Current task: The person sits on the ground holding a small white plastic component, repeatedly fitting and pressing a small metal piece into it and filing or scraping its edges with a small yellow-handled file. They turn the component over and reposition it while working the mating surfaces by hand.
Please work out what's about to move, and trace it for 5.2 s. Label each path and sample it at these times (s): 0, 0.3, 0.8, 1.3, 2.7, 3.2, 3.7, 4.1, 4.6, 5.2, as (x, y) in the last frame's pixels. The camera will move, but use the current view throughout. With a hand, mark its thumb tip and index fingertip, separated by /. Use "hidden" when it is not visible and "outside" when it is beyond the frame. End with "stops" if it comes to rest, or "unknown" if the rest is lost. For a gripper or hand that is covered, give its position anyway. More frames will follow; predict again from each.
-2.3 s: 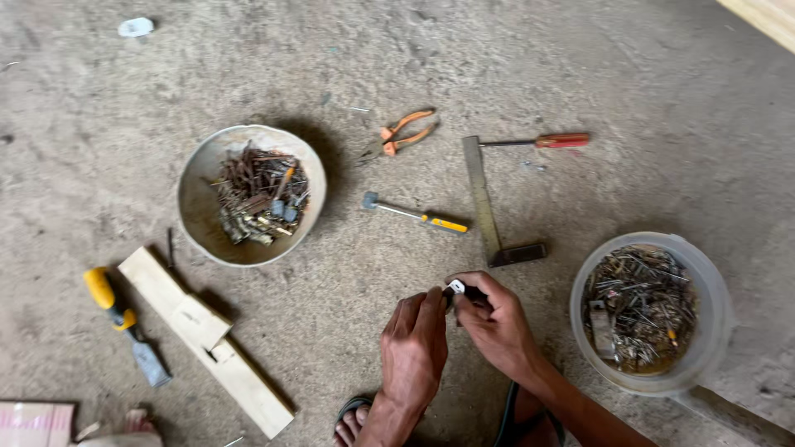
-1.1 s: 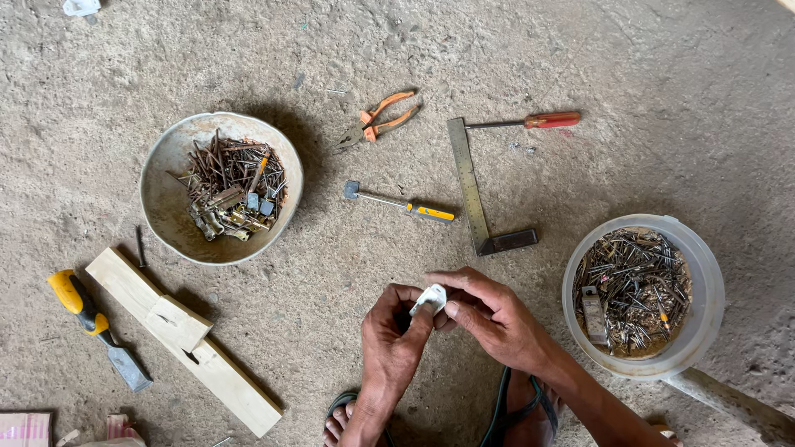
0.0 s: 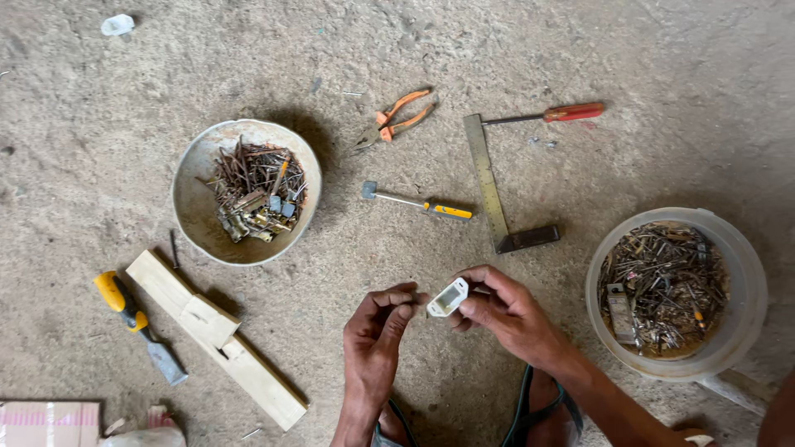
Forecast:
white plastic catch housing: (447, 298) (444, 309) (460, 318) (465, 313) (477, 333) (473, 320) (477, 323) (470, 330) (446, 377) (417, 343)
small yellow-handled screwdriver: (426, 205) (426, 205) (426, 205) (426, 205) (426, 205) (426, 205) (426, 205) (426, 205) (426, 205) (438, 277)
small dark magnet piece: (419, 299) (409, 311) (450, 318) (463, 312) hidden hidden (475, 322) hidden hidden hidden
left hand: (405, 309)/(408, 298) (404, 319)/(405, 312) (442, 323)/(444, 319) (459, 327)/(455, 313) (478, 338)/(472, 326) (469, 331)/(469, 322) (456, 326)/(470, 316) (473, 333)/(473, 332) (443, 378)/(447, 375) (413, 341)/(419, 339)
right hand: (465, 304)/(452, 291) (463, 316)/(451, 299) (472, 325)/(458, 309) (477, 324)/(467, 308) (490, 333)/(484, 316) (491, 325)/(478, 306) (499, 314)/(478, 308) (487, 325)/(470, 312) (453, 342)/(441, 327) (423, 241)/(423, 225)

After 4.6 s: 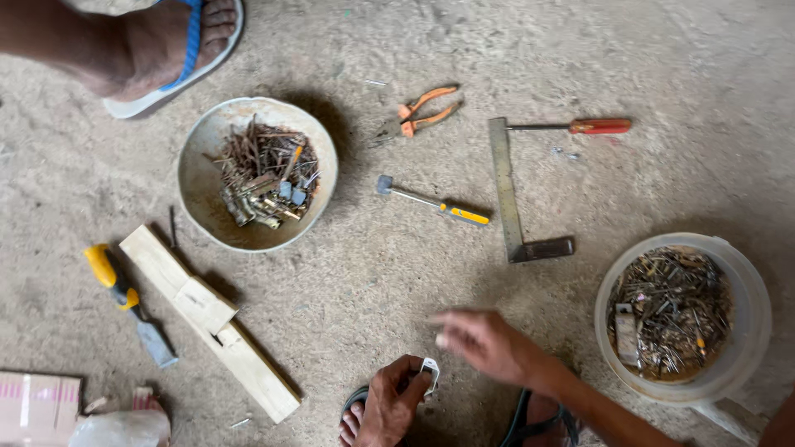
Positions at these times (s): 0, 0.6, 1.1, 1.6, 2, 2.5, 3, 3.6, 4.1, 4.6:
white plastic catch housing: (429, 375) (402, 337) (400, 349) (399, 365) (397, 379) (397, 419) (408, 426) (410, 409) (422, 421) (426, 415)
small yellow-handled screwdriver: (442, 205) (423, 264) (401, 292) stops
square metal plate: (384, 184) (384, 184) (397, 241) (412, 309) (426, 372) (408, 416) (415, 426) (421, 415) (425, 407) hidden
left hand: (426, 376)/(430, 373) (398, 335)/(404, 333) unknown
right hand: (440, 340)/(429, 323) (419, 233)/(421, 216) (379, 215)/(381, 206) (444, 255)/(441, 247) (441, 394)/(438, 380) outside/(423, 436) outside/(426, 446) (427, 417)/(442, 400) (434, 443)/(419, 411) (440, 422)/(422, 406)

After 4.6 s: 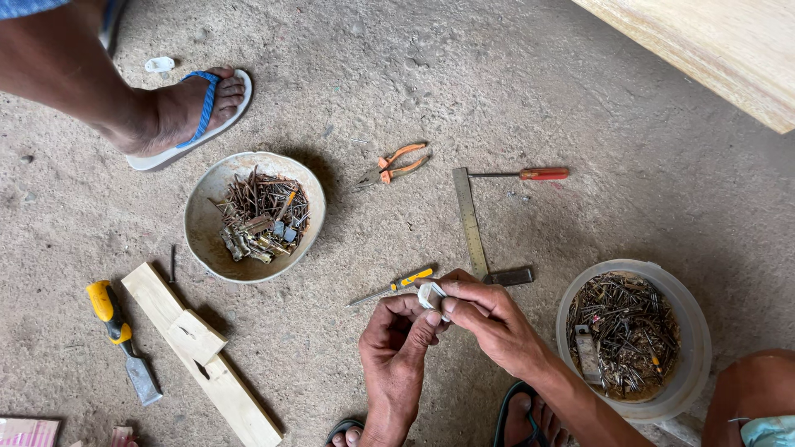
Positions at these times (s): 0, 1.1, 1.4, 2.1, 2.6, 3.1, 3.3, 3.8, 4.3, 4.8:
white plastic catch housing: (432, 298) (427, 304) (423, 300) (410, 320) (354, 328) (269, 215) (287, 235) (338, 289) (354, 355) (360, 339)
square metal plate: hidden (428, 303) (424, 300) (411, 320) hidden hidden hidden hidden (356, 358) (363, 340)
square metal plate: (289, 233) (289, 233) (289, 233) (289, 233) (289, 233) hidden hidden hidden (407, 351) (393, 350)
left hand: (432, 314)/(428, 310) (424, 318)/(432, 311) (416, 315)/(429, 307) (402, 328)/(407, 322) (349, 328)/(354, 321) (280, 215)/(264, 219) (257, 217)/(255, 219) (320, 299)/(339, 299) (363, 368)/(366, 337) (360, 353)/(364, 323)
right hand: (447, 305)/(427, 299) (451, 313)/(428, 287) (446, 311)/(423, 284) (421, 341)/(409, 305) (418, 325)/(410, 300) (416, 307)/(409, 288) (420, 306)/(415, 290) (409, 323)/(401, 305) (403, 343)/(404, 334) (385, 341)/(379, 330)

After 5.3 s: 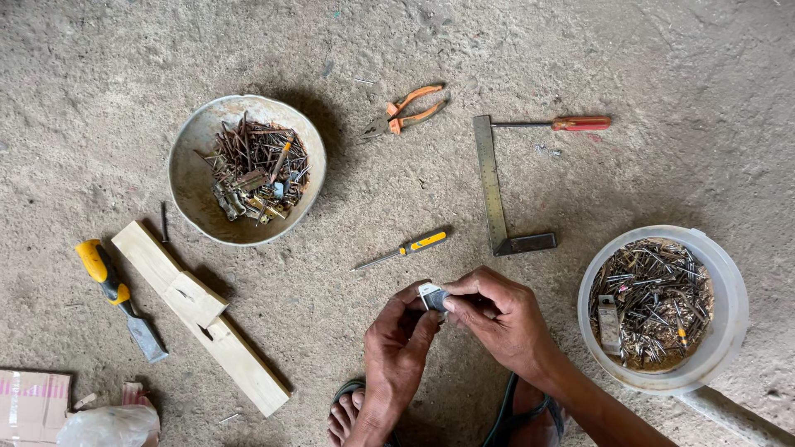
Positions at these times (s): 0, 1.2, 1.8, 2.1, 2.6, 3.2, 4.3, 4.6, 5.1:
white plastic catch housing: (432, 299) (398, 323) (381, 315) (370, 307) (394, 287) (414, 320) (405, 332) (402, 332) (402, 325)
square metal plate: hidden hidden hidden hidden (394, 286) hidden hidden (403, 332) (402, 325)
square metal plate: (437, 299) (456, 312) (456, 312) (456, 312) hidden hidden hidden hidden hidden
thin steel nail: (363, 82) (363, 82) (379, 167) (387, 211) (400, 284) (424, 319) (421, 328) (416, 331) (418, 321)
left hand: (434, 318)/(427, 287) (402, 319)/(403, 307) (390, 301)/(389, 293) (373, 298)/(375, 286) (391, 292)/(391, 283) (422, 337)/(416, 308) (411, 350)/(411, 321) (400, 345)/(406, 313) (403, 339)/(402, 312)
right hand: (449, 307)/(445, 292) (445, 212)/(446, 203) (333, 50)/(336, 58) (333, 76)/(334, 69) (419, 299)/(415, 287) (431, 328)/(443, 326) (427, 335)/(434, 338) (428, 335)/(430, 334) (426, 334)/(439, 332)

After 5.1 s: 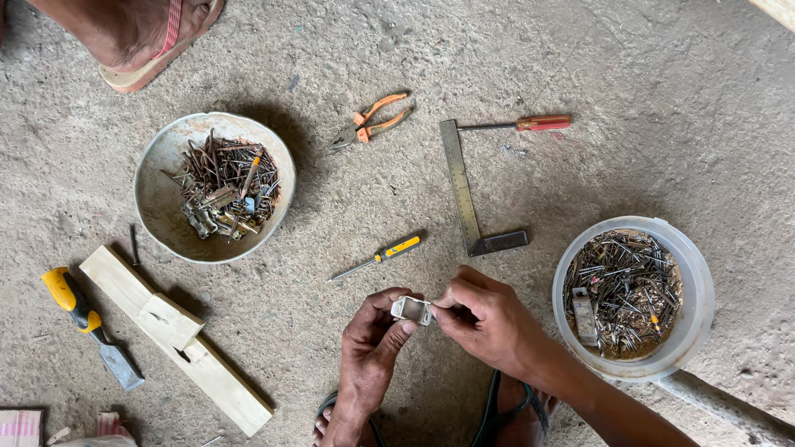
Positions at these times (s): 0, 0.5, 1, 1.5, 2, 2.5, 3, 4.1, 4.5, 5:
white plastic catch housing: (411, 310) (414, 311) (409, 309) (407, 311) (403, 309) (405, 312) (404, 316) (367, 306) (365, 310) (365, 320)
square metal plate: (411, 310) (411, 310) (410, 309) (407, 308) (404, 306) (406, 310) (406, 315) (368, 304) (367, 309) (367, 317)
thin steel nail: (429, 302) (427, 303) (425, 303) (425, 303) (421, 304) (423, 305) hidden (383, 299) (378, 305) (378, 307)
left hand: (414, 324)/(410, 298) (418, 328)/(412, 302) (411, 323)/(409, 297) (408, 327)/(407, 299) (400, 318)/(406, 290) (401, 320)/(410, 295) (400, 324)/(410, 301) (367, 317)/(367, 291) (369, 324)/(367, 301) (366, 331)/(370, 306)
right hand: (435, 317)/(447, 314) (432, 318)/(443, 312) (432, 317)/(441, 313) (427, 313)/(436, 311) (430, 309)/(429, 307) (431, 311)/(430, 309) (429, 314)/(430, 314) (397, 304)/(392, 295) (385, 314)/(389, 306) (386, 319)/(386, 316)

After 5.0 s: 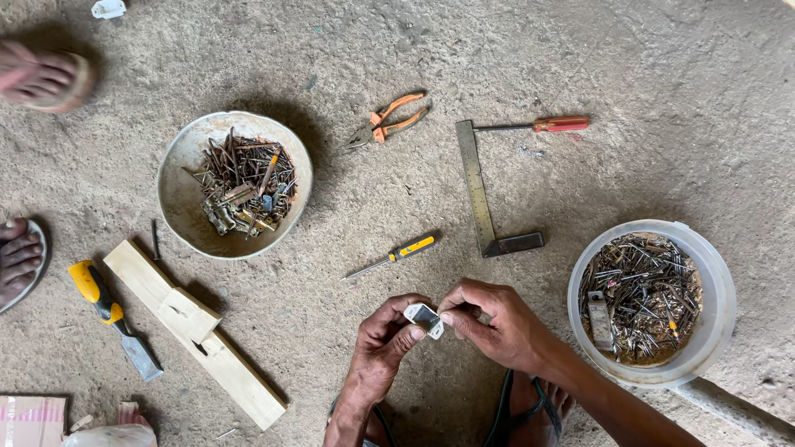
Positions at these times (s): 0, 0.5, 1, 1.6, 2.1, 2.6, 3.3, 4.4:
square metal plate: (425, 317) (420, 320) (415, 323) (416, 318) hidden hidden hidden (447, 314)
thin steel nail: (436, 307) (436, 309) (432, 314) (434, 314) (433, 317) (427, 325) (432, 319) hidden
left hand: (425, 331)/(427, 305) (425, 333)/(421, 308) (414, 334)/(420, 310) (414, 331)/(414, 308) (425, 340)/(418, 319) (420, 349)/(424, 323) (425, 342)/(427, 318) (411, 328)/(417, 300)
right hand: (445, 319)/(444, 316) (440, 317)/(451, 315) (441, 320)/(442, 321) (442, 326)/(450, 317) (442, 329)/(451, 322) (440, 328)/(446, 331) (442, 333)/(443, 332) (462, 317)/(465, 322)

